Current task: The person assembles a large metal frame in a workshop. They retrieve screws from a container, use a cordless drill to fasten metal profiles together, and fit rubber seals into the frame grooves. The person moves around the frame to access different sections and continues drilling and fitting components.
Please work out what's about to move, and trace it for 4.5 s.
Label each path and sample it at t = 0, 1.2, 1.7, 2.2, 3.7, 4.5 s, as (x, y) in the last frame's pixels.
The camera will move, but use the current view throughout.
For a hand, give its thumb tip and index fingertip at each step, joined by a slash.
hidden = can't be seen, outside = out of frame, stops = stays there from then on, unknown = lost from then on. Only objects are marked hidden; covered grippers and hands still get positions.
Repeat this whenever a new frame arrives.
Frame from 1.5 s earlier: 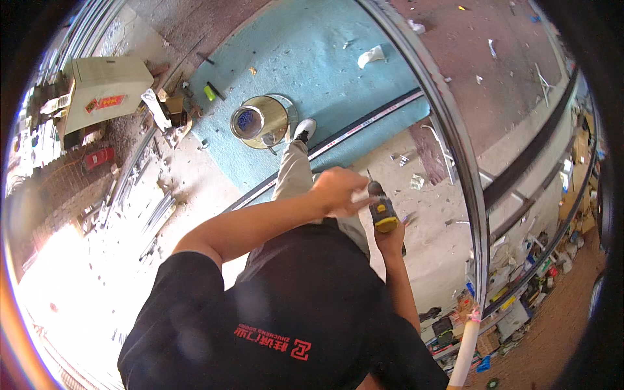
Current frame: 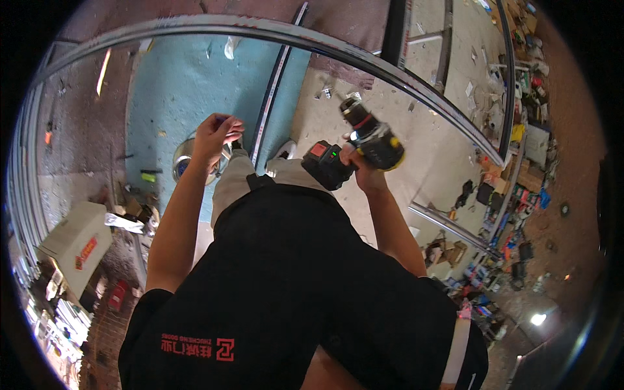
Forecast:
black and yellow cordless drill: (371, 142) (362, 186) (346, 176) (337, 148) (340, 138) (328, 147)
long blue screw: (230, 127) (376, 98) (361, 107) (356, 67) (368, 58) (323, 68)
left hand: (234, 120)/(235, 122) (380, 98)/(374, 102) (382, 64)/(366, 63) (392, 52)/(377, 58) (389, 32)/(375, 43) (338, 36)/(333, 42)
right hand: (346, 152)/(345, 139) (351, 180)/(359, 175) (331, 158)/(338, 160) (331, 138)/(340, 133) (340, 131)/(340, 126) (327, 141)/(327, 135)

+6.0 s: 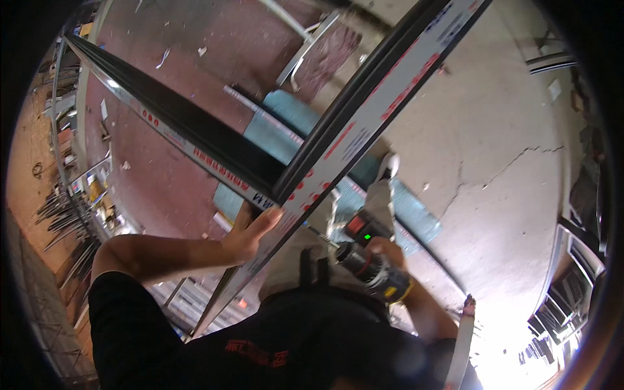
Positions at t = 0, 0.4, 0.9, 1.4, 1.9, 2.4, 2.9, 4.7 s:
black and yellow cordless drill: (375, 267) (359, 285) (351, 290) (351, 290) (360, 276) (361, 264) (381, 229) (444, 221)
long blue screw: (306, 224) (276, 240) (269, 246) (268, 248) (291, 242) hidden hidden hidden
left hand: (274, 227)/(279, 206) (253, 228)/(287, 215) (237, 231)/(266, 211) (237, 232)/(267, 217) (244, 221)/(281, 221) (270, 219)/(271, 208) (298, 171)/(298, 156) (329, 286)/(324, 280)
right hand: (370, 253)/(370, 254) (353, 279)/(355, 268) (346, 278)/(352, 266) (347, 276)/(349, 261) (352, 265)/(351, 252) (364, 246)/(358, 235) (381, 232)/(381, 217) (445, 235)/(447, 221)

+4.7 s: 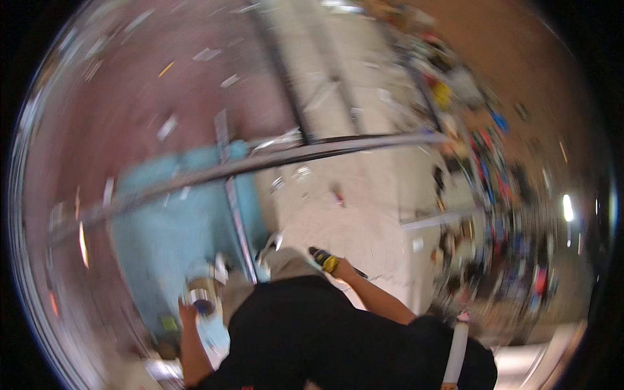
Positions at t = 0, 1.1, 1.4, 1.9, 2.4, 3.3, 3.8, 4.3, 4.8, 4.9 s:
black and yellow cordless drill: (326, 260) (348, 247) (348, 254) (344, 259) (326, 269) (353, 302) (370, 321) (398, 286) (420, 244) (428, 234)
left hand: (193, 304)/(191, 296) (204, 307)/(203, 310) (203, 306)/(204, 309) (204, 305)/(204, 309) (211, 306)/(210, 309) (303, 305)/(304, 302) (377, 266)/(373, 264) (441, 195)/(438, 197) (449, 166)/(448, 166) (448, 161)/(447, 162)
right hand: (325, 270)/(327, 262) (351, 267)/(353, 257) (351, 274)/(353, 264) (342, 277)/(343, 268) (327, 284)/(328, 275) (349, 309)/(351, 309) (367, 321)/(366, 325) (395, 286)/(393, 292) (418, 246)/(416, 250) (427, 236)/(425, 239)

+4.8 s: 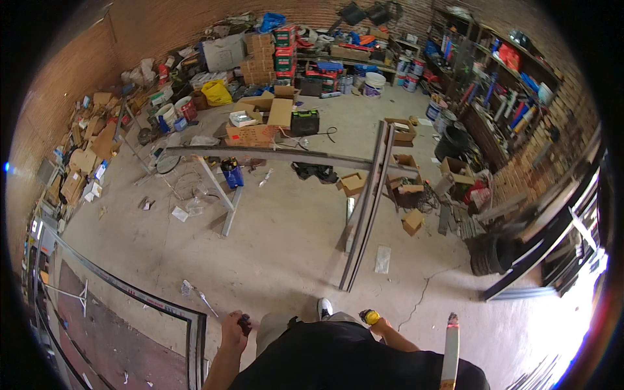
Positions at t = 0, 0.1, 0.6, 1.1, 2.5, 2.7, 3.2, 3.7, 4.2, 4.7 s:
black and yellow cordless drill: (370, 317) (362, 299) (293, 228) (236, 213) (116, 192) (102, 183) hidden hidden hidden hidden
long blue screw: (244, 324) (239, 316) (179, 261) (141, 269) (63, 217) (59, 214) (49, 212) (44, 217) (39, 235) (35, 253)
left hand: (238, 312)/(239, 313) (231, 306)/(232, 305) (179, 257)/(179, 255) (136, 267)/(139, 268) (61, 216)/(63, 218) (58, 214)/(60, 215) (48, 211)/(49, 212) (42, 217)/(44, 217) (38, 234)/(39, 234) (35, 253)/(35, 253)
right hand: (368, 330)/(373, 327) (363, 311)/(367, 306) (295, 234)/(299, 230) (236, 219)/(242, 217) (115, 194)/(118, 191) (101, 187)/(104, 183) (91, 192)/(94, 189) (77, 186)/(78, 184) (61, 198)/(61, 198) (56, 220)/(57, 220)

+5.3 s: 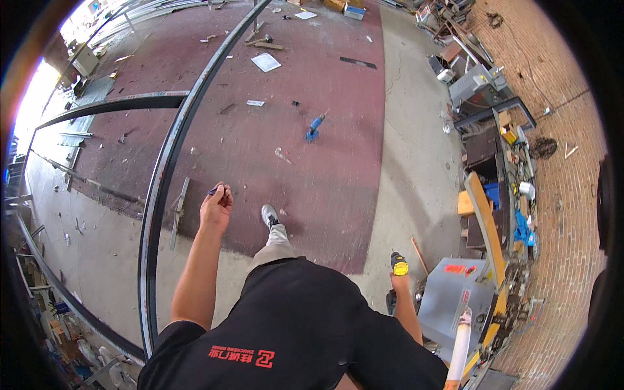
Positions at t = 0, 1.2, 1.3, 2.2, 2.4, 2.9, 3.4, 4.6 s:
black and yellow cordless drill: (399, 265) (342, 96) (325, 77) (267, 73) (262, 82) (272, 104) (320, 106) (343, 97)
long blue screw: (214, 191) (220, 103) (224, 94) (201, 76) (195, 84) (205, 92) (278, 83) (305, 70)
left hand: (221, 186)/(222, 183) (216, 101)/(218, 100) (223, 91)/(226, 90) (199, 73)/(206, 75) (190, 82)/(198, 84) (206, 89)/(212, 92) (203, 0)/outside (238, 102)/(235, 104)
right hand: (389, 275)/(396, 275) (344, 101)/(347, 98) (327, 85)/(328, 83) (266, 82)/(264, 79) (260, 94)/(258, 91) (267, 110)/(266, 107) (305, 115)/(307, 111) (330, 105)/(333, 101)

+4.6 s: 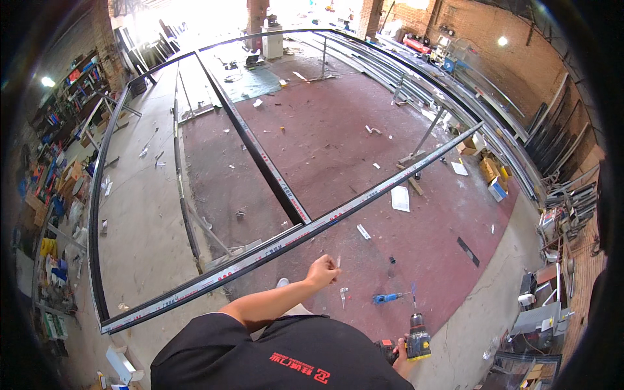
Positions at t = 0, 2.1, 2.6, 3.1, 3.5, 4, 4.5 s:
black and yellow cordless drill: (416, 341) (364, 305) (362, 308) (335, 322) (322, 307) (322, 306) (329, 315)
long blue screw: (414, 291) (354, 261) (351, 263) (314, 272) (290, 251) (287, 253) (289, 273)
left hand: (341, 268)/(338, 265) (307, 215)/(304, 227) (306, 217)/(303, 232) (299, 208)/(299, 223) (295, 202)/(294, 217) (295, 204)/(296, 220) (301, 211)/(299, 231)
right hand: (400, 340)/(407, 336) (346, 303)/(354, 301) (343, 305)/(351, 303) (320, 317)/(327, 314) (313, 304)/(318, 296) (313, 304)/(318, 296) (315, 313)/(320, 306)

